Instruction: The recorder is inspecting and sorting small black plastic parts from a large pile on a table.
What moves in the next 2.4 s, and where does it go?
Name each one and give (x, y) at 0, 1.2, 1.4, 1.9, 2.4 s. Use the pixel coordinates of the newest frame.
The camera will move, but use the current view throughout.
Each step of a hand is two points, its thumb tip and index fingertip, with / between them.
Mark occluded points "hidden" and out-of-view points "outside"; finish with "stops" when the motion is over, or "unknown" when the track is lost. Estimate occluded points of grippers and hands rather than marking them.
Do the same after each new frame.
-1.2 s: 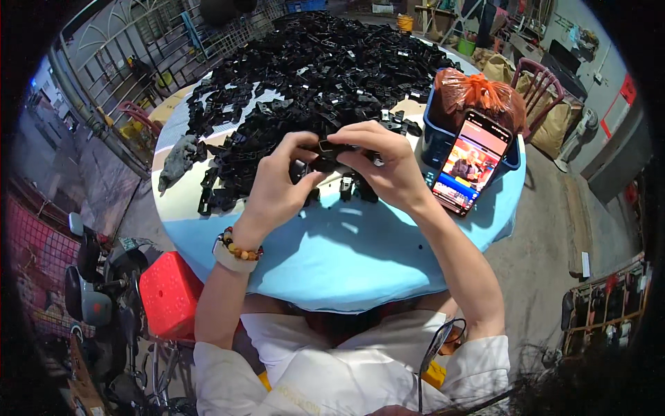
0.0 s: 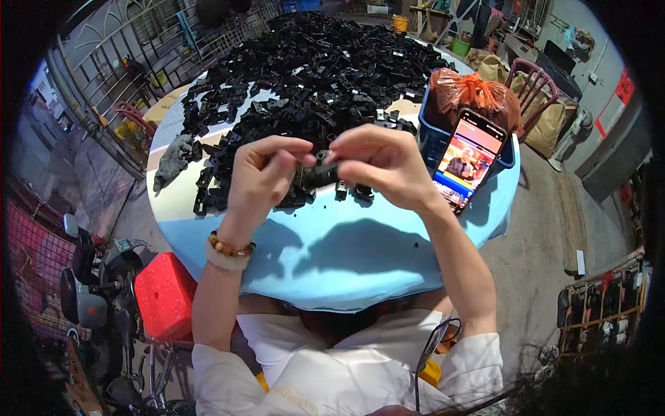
small black plastic part: (319, 161) (276, 137) (262, 138) (198, 148) (192, 152)
small black plastic part: hidden (364, 156) (355, 155) (334, 153) (334, 161)
left hand: (297, 152)/(310, 145) (267, 130)/(271, 114) (247, 127)/(249, 116) (204, 154)/(202, 157) (222, 177)/(226, 170)
right hand: (339, 180)/(331, 155) (357, 166)/(360, 139) (336, 162)/(330, 125) (334, 161)/(330, 146) (329, 166)/(328, 152)

